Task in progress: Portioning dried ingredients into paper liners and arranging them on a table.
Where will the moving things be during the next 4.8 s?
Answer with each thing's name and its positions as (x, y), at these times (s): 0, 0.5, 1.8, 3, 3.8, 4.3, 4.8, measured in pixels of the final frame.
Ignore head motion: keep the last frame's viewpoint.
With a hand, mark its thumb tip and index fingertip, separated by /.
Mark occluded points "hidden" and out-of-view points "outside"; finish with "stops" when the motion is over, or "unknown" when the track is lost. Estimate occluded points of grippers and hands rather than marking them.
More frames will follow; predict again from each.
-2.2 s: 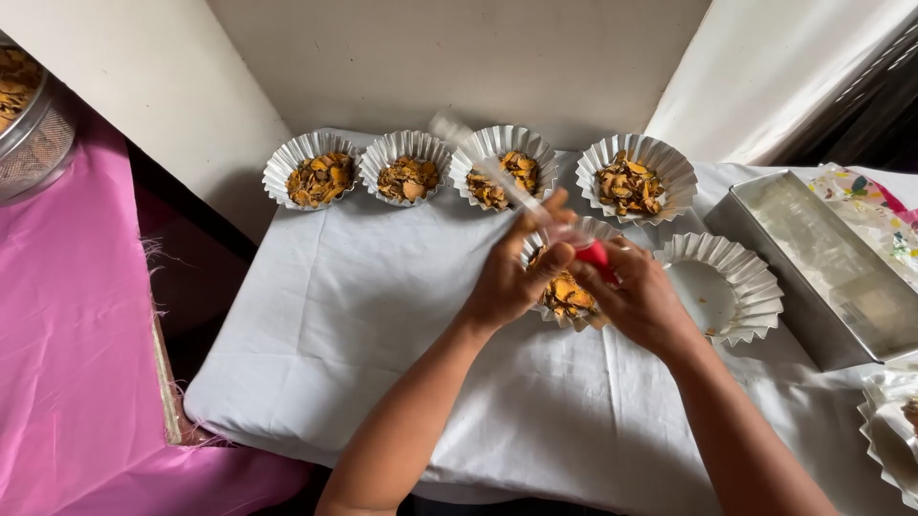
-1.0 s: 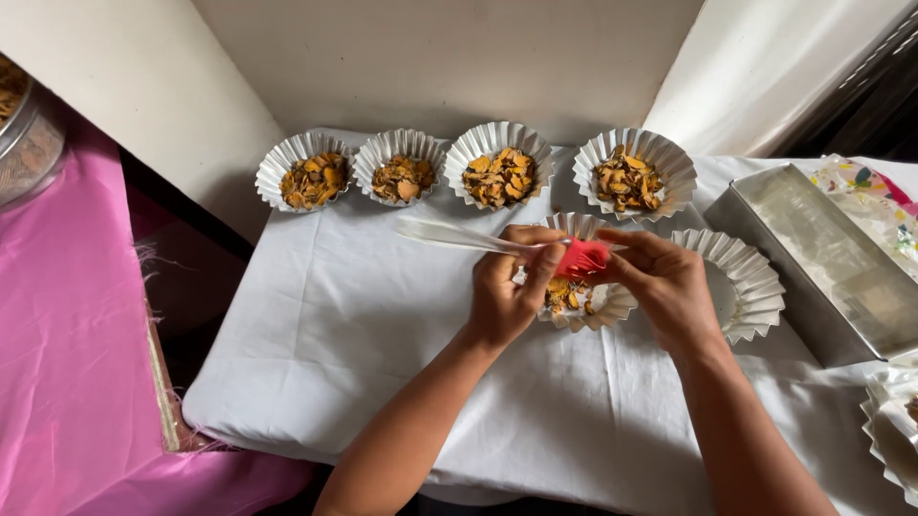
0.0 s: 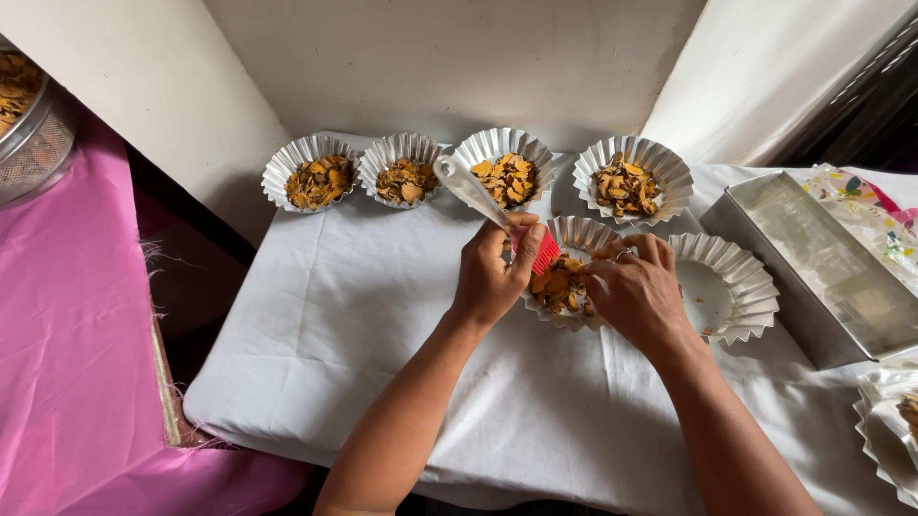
red silicone brush with clear handle: (498, 216) (475, 248) (486, 240) (489, 224) (500, 257) (496, 230) (502, 229)
dried orange slice: hidden (589, 265) (590, 249) (703, 296) (703, 296) hidden hidden
left hand: (543, 228)/(536, 224) (530, 234)/(533, 227) (545, 241)/(546, 234) (532, 224)/(527, 217) (553, 249)/(552, 240) (535, 237)/(531, 225) (544, 231)/(538, 229)
right hand: (584, 283)/(587, 271) (597, 263)/(589, 265) (588, 252)/(590, 249) (561, 296)/(552, 271) (581, 253)/(589, 247) (677, 263)/(690, 241) (588, 274)/(590, 264)

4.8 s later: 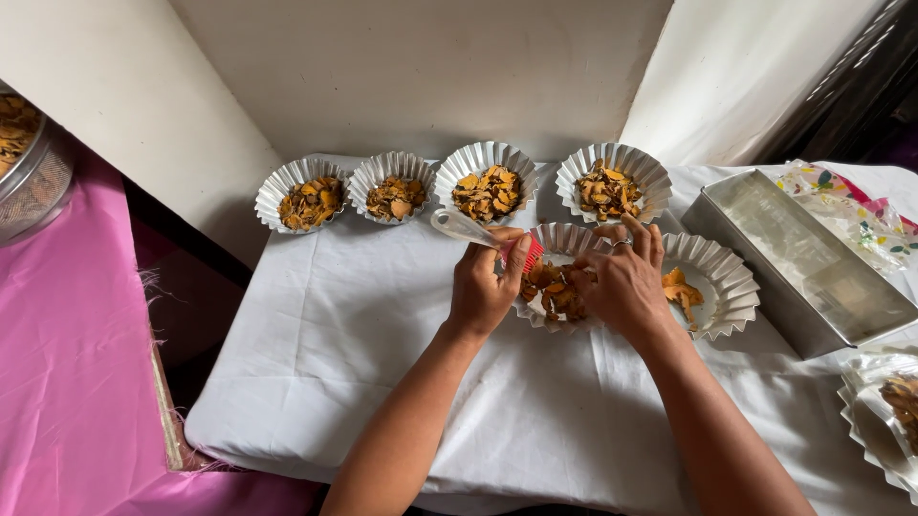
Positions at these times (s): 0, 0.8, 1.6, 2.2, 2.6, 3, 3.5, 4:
red silicone brush with clear handle: (488, 238) (509, 252) (494, 242) (490, 251) (501, 246) (480, 243) (471, 237) (474, 248)
dried orange slice: hidden hidden (558, 302) (568, 265) (652, 259) hidden hidden hidden
dried orange slice: hidden hidden hidden hidden hidden hidden (541, 269) (559, 257)
left hand: (528, 238)/(522, 236) (550, 257)/(545, 255) (531, 244)/(527, 241) (529, 245)/(528, 245) (533, 252)/(532, 244) (521, 237)/(517, 233) (515, 235)/(511, 232) (524, 243)/(524, 238)
right hand: (576, 277)/(578, 268) (586, 249)/(588, 250) (561, 305)/(569, 293) (571, 263)/(569, 255) (654, 263)/(648, 262) (572, 271)/(564, 261) (551, 281)/(551, 275) (558, 265)/(558, 261)

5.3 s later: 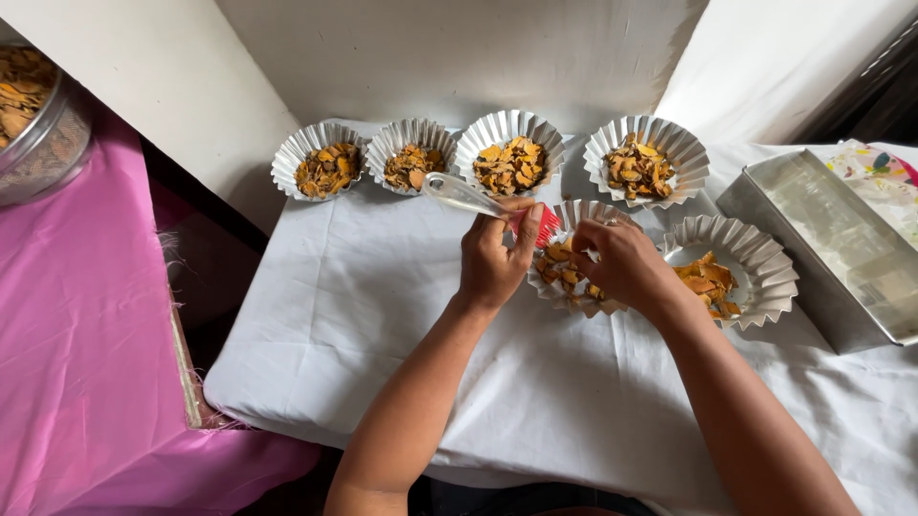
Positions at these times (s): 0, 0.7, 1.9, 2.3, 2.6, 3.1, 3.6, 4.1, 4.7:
red silicone brush with clear handle: (493, 206) (491, 209) (381, 188) (386, 188) (385, 189) (388, 190) (401, 190) (412, 189) (440, 184)
left hand: (539, 207)/(534, 204) (537, 212)/(534, 205) (388, 168)/(389, 177) (397, 167)/(400, 176) (393, 170)/(398, 178) (394, 176)/(406, 183) (411, 175)/(427, 181) (423, 177)/(435, 187) (473, 176)/(478, 186)
right hand: (575, 261)/(579, 254) (629, 251)/(631, 245) unknown

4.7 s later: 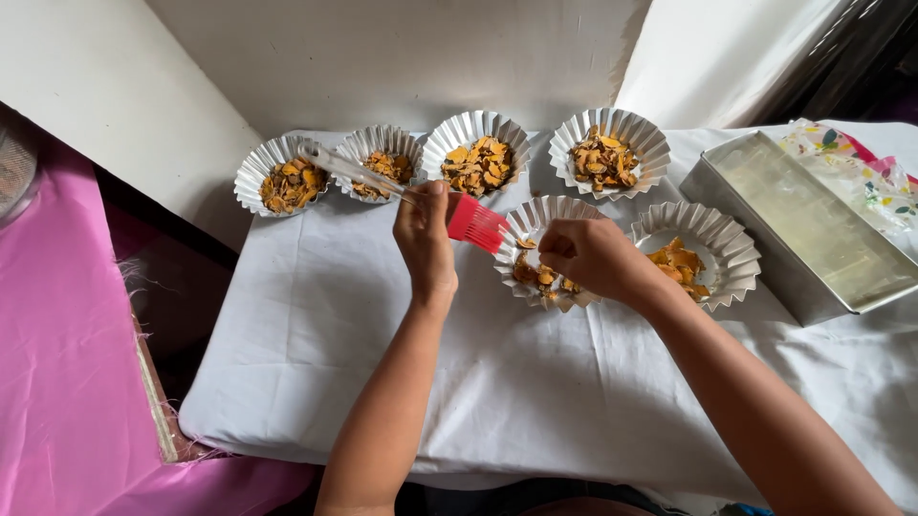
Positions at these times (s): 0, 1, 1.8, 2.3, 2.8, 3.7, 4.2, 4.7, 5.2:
red silicone brush with clear handle: (406, 193) (477, 237) (470, 221) (451, 221) (486, 239) (451, 217) (446, 216) (456, 230) (453, 213)
dried orange slice: (546, 264) (561, 240) hidden hidden hidden hidden hidden hidden hidden
dried orange slice: hidden hidden hidden (560, 252) (569, 244) (685, 261) (685, 261) (685, 261) hidden
dried orange slice: hidden hidden hidden hidden hidden (534, 266) (541, 245) (561, 241) hidden
left hand: (438, 182)/(445, 192) (521, 217)/(519, 210) (516, 213)/(514, 210) (507, 216)/(505, 212) (545, 231)/(539, 227) (504, 209)/(502, 209) (502, 210)/(500, 212) (518, 223)/(516, 224) (507, 216)/(503, 213)
right hand: (544, 261)/(545, 257) (568, 245)/(567, 238) (574, 263)/(567, 244) (562, 255)/(562, 247) (564, 249)/(564, 227) (521, 281)/(521, 244) (545, 255)/(545, 244) (557, 258)/(559, 254) (693, 255)/(671, 252)

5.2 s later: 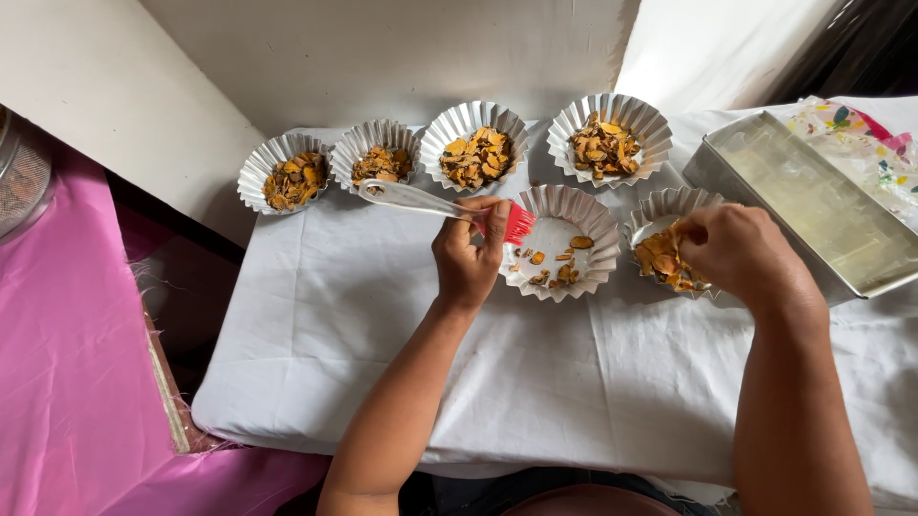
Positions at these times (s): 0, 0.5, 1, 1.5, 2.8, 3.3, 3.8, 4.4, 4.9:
left hand: (502, 210)/(499, 206) (496, 203)/(493, 204) (492, 200)/(489, 201) (487, 192)/(492, 189) (498, 198)/(491, 192) (502, 200)/(494, 194) (518, 211)/(512, 205) (499, 205)/(493, 195) (492, 196)/(486, 191)
right hand: (696, 244)/(674, 241) (554, 287)/(584, 271) (548, 263)/(550, 258) (551, 227)/(551, 213) (538, 288)/(541, 247) (548, 266)/(546, 257) (570, 228)/(566, 222) (656, 233)/(650, 223) (552, 276)/(547, 247)

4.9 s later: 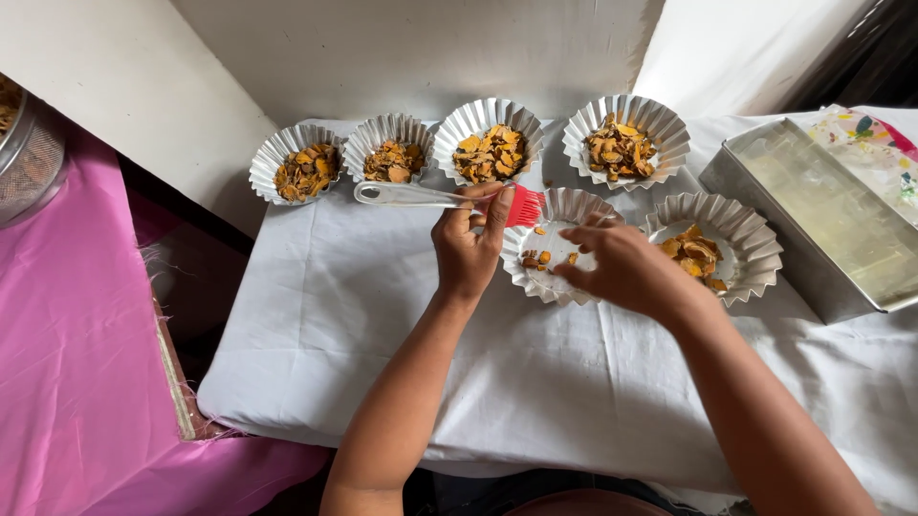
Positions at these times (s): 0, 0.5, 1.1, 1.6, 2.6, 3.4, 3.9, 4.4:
red silicone brush with clear handle: (450, 199) (447, 198) (432, 200) (454, 209) (436, 198) (443, 197) (469, 202) (453, 197)
left hand: (507, 193)/(500, 189) (504, 192)/(496, 187) (478, 187)/(480, 183) (511, 202)/(506, 198) (496, 186)/(490, 183) (501, 189)/(492, 184) (525, 202)/(520, 199) (510, 197)/(508, 193)
right hand: (562, 276)/(559, 247) (519, 269)/(524, 259) (573, 212)/(568, 206) (575, 210)/(571, 204) (550, 264)/(554, 261) (546, 271)/(543, 263) (583, 221)/(581, 213) (712, 230)/(712, 225)

